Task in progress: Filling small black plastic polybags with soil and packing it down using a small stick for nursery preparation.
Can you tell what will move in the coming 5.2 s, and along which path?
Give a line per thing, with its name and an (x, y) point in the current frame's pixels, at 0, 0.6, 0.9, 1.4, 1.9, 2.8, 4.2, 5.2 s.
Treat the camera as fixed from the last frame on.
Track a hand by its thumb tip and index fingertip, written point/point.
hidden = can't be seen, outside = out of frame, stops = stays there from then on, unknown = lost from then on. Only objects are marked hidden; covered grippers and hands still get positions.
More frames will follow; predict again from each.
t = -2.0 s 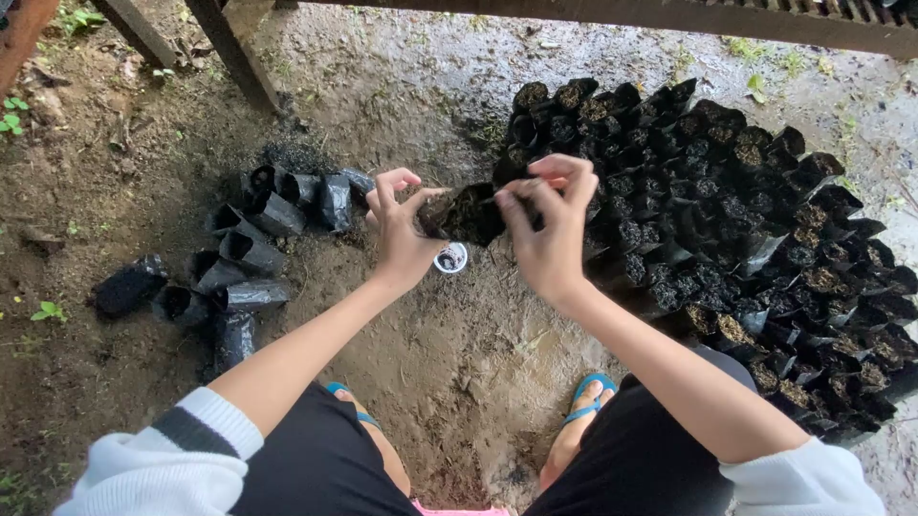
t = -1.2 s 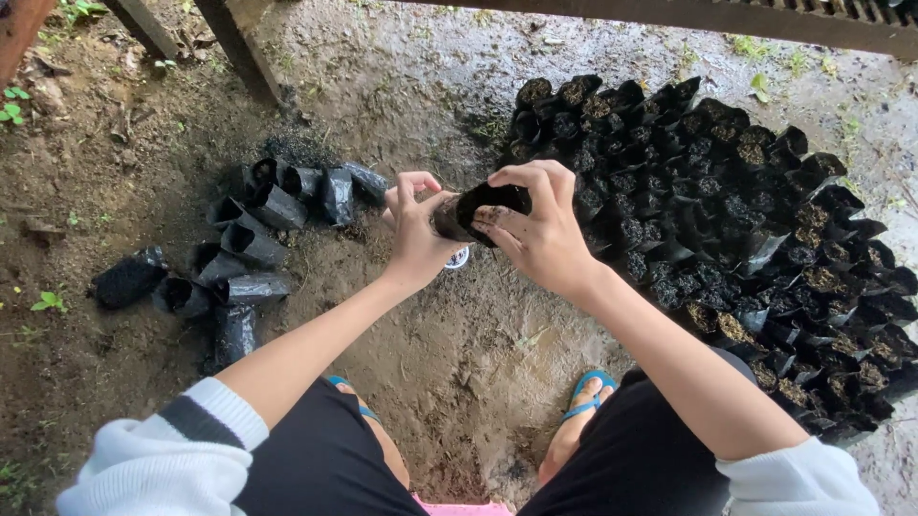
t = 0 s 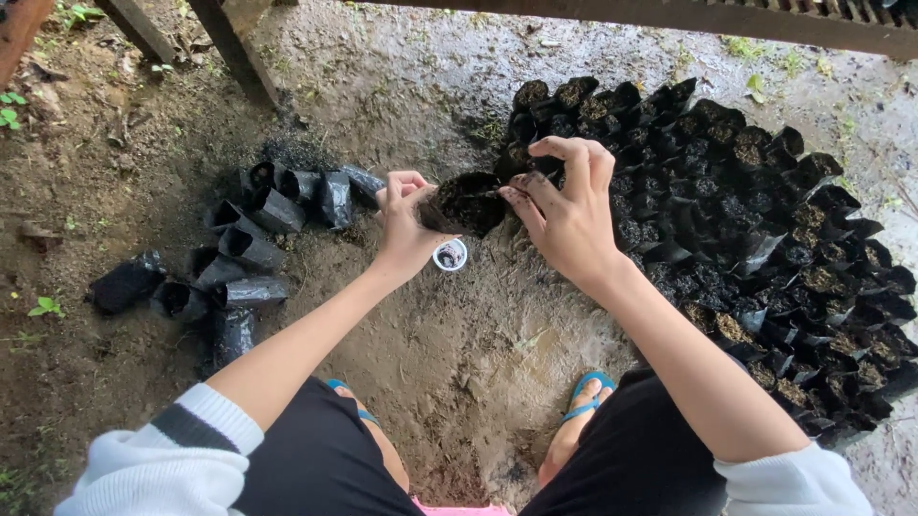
soil-filled black polybag: (462, 205) (459, 199) (448, 186) (451, 193) (445, 185) (453, 192) (463, 205) (472, 217)
small thin stick: (488, 193) (489, 193) (487, 182) (488, 184) (501, 171) (513, 169) (502, 213) (488, 209)
left hand: (463, 229)/(440, 208) (463, 228)/(439, 204) (457, 225)/(427, 204) (455, 226)/(429, 205) (460, 223)/(428, 207) (462, 221)/(427, 191) (474, 240)/(451, 217) (477, 240)/(455, 221)
right hand: (504, 187)/(523, 187) (500, 197)/(511, 195) (513, 189)/(530, 190) (521, 180)/(536, 180) (535, 173)/(552, 174) (551, 159)/(558, 163) (525, 197)/(545, 199) (499, 208)/(515, 205)

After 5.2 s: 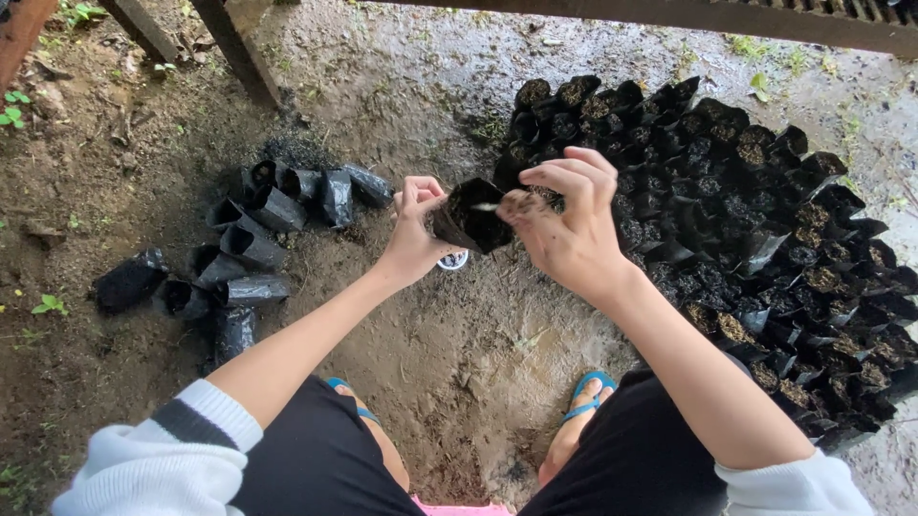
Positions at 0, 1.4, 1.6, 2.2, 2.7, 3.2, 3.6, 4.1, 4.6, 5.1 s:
soil-filled black polybag: (472, 216) (466, 206) (463, 207) (457, 200) (463, 207) (463, 207) (472, 225) (480, 232) (470, 215) (470, 214)
small thin stick: (488, 208) (479, 205) (479, 204) (497, 196) (485, 207) (511, 192) (512, 219) (507, 211) (485, 208) (491, 199)
left hand: (477, 239)/(456, 220) (459, 215)/(445, 204) (458, 216)/(445, 198) (452, 224)/(437, 203) (467, 232)/(446, 212) (457, 226)/(440, 207) (464, 249)/(450, 221) (484, 256)/(458, 220) (482, 247)/(452, 211) (477, 247)/(453, 226)
right hand: (498, 207)/(515, 204) (490, 211)/(507, 192) (493, 207)/(507, 200) (532, 182)/(545, 189) (488, 197)/(512, 204) (521, 181)/(536, 181) (522, 193)/(539, 201) (528, 174)/(542, 188) (497, 206)/(511, 206) (516, 184)/(533, 186)

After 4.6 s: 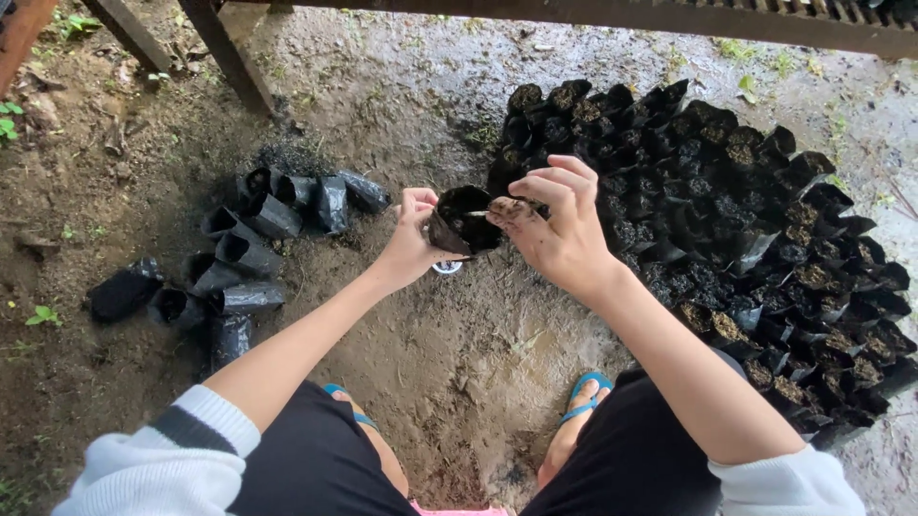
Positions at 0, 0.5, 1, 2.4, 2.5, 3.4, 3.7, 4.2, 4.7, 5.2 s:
soil-filled black polybag: (465, 221) (465, 220) (469, 227) (476, 243) (469, 231) (473, 239) (457, 214) (486, 254) (461, 215) (472, 220)
small thin stick: (479, 214) (484, 205) (487, 210) (487, 220) (487, 216) (485, 219) (482, 220) (474, 228) (467, 236) (492, 209)
left hand: (477, 253)/(447, 217) (472, 253)/(448, 232) (474, 258)/(453, 232) (474, 259)/(456, 238) (470, 252)/(452, 232) (471, 247)/(458, 227) (462, 227)/(440, 216) (485, 254)/(467, 235) (463, 232)/(442, 221) (475, 232)/(457, 225)
right hand: (490, 211)/(504, 211) (509, 190)/(526, 192) (521, 189)/(527, 187) (498, 209)/(513, 208) (501, 207)/(516, 206) (495, 215)/(505, 215) (498, 222)/(516, 227) (492, 212)/(507, 210) (478, 250)/(497, 259) (512, 202)/(526, 203)

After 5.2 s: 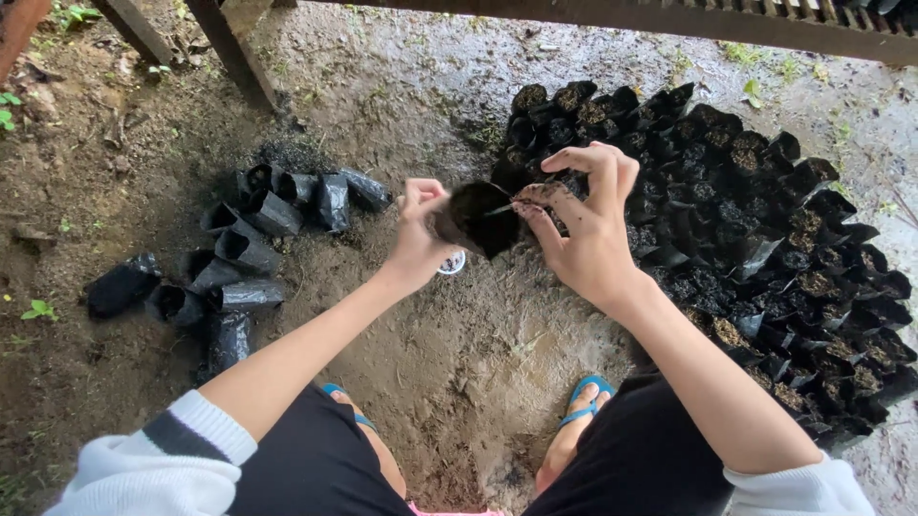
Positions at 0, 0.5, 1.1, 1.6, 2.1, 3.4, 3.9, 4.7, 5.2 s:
soil-filled black polybag: (476, 219) (482, 254) (468, 235) (464, 218) (452, 206) (435, 196) (439, 196) (437, 198) (429, 195)
small thin stick: (499, 209) hidden hidden (490, 223) (477, 227) (458, 218) (461, 219) (462, 219) (455, 217)
left hand: (480, 232)/(461, 224) (486, 260)/(471, 242) (480, 240)/(465, 226) (463, 223)/(446, 214) (454, 212)/(436, 207) (426, 193)/(409, 187) (430, 196)/(415, 190) (427, 201)/(411, 196) (423, 203)/(405, 197)
right hand: (519, 202)/(534, 204) (482, 235)/(505, 239) (474, 247)/(494, 254) (500, 219)/(521, 229) (482, 235)/(507, 249) (456, 269)/(459, 257) (454, 290)/(452, 278) (448, 302)/(451, 281) (445, 301)/(452, 279)

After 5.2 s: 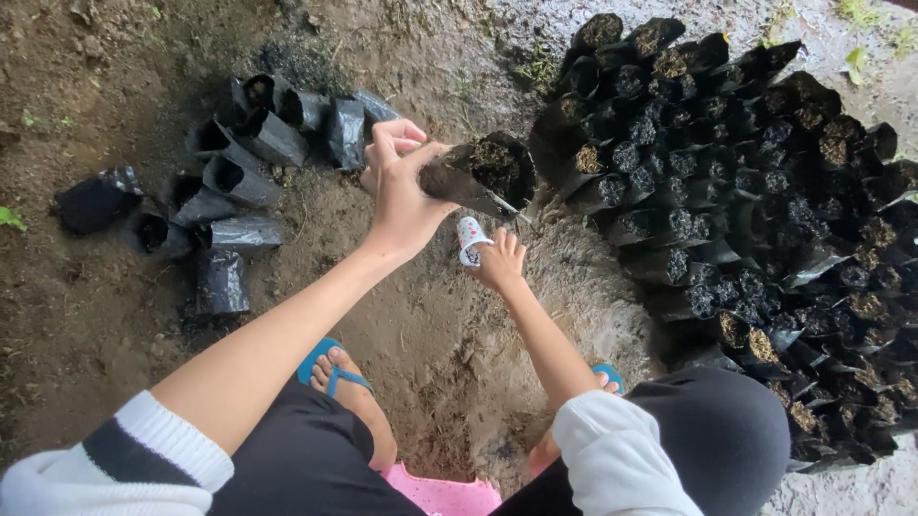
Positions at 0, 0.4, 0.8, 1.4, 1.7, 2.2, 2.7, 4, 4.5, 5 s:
soil-filled black polybag: (480, 173) (484, 178) (482, 178) (480, 181) (483, 185) (482, 184) (482, 175) (491, 179) (480, 154) (488, 158)
small thin stick: (509, 206) (511, 212) (509, 212) (507, 215) (508, 217) (507, 217) (507, 207) hidden (512, 178) (522, 182)
small white plastic cup: (472, 242) (460, 238) (455, 233) (463, 232) (463, 230) (469, 231) stops
left hand: (472, 182)/(450, 171) (473, 184)/(450, 175) (466, 181)/(449, 175) (471, 184)/(449, 174) (471, 187)/(451, 179) (473, 189)/(453, 179) (470, 186)/(455, 174) (496, 216)/(473, 183) (477, 211)/(454, 169) (480, 207)/(459, 167)
right hand: (465, 272)/(475, 248) (456, 264)/(458, 235) (457, 257)/(458, 239) (457, 257)/(462, 244) (460, 247)/(462, 243) (468, 246)/(470, 244) (469, 221)/(472, 220) (513, 197)/(527, 186) (508, 199)/(512, 202) (476, 248)/(492, 220)

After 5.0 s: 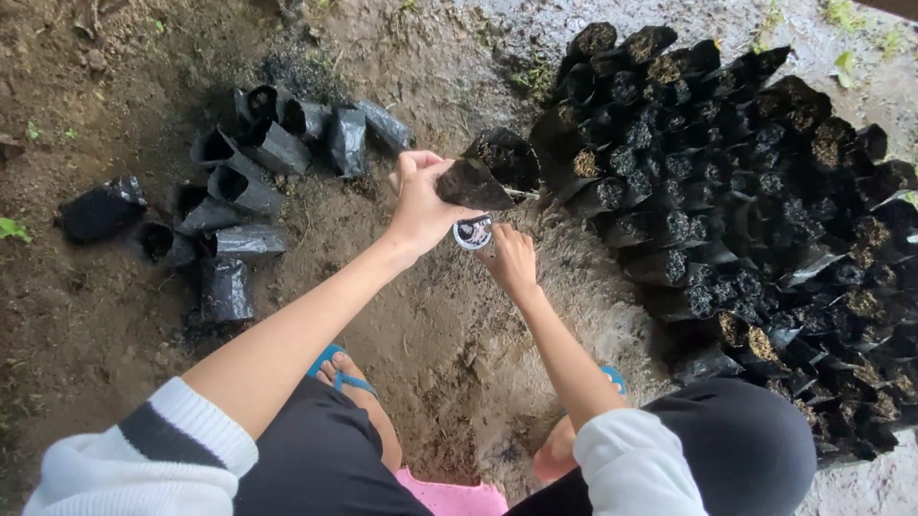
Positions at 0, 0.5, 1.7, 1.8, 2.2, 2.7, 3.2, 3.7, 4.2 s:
small white plastic cup: (473, 231) (473, 230) (473, 230) (470, 232) (469, 234) (472, 248) (468, 249) (474, 240) (471, 237)
right hand: (478, 256)/(493, 228) (476, 253)/(483, 241) (476, 248)/(476, 235) (473, 249)/(479, 232) (464, 251)/(476, 234) (470, 272)/(477, 250) (472, 272)/(472, 257) (468, 256)/(478, 239) (466, 257)/(475, 239)

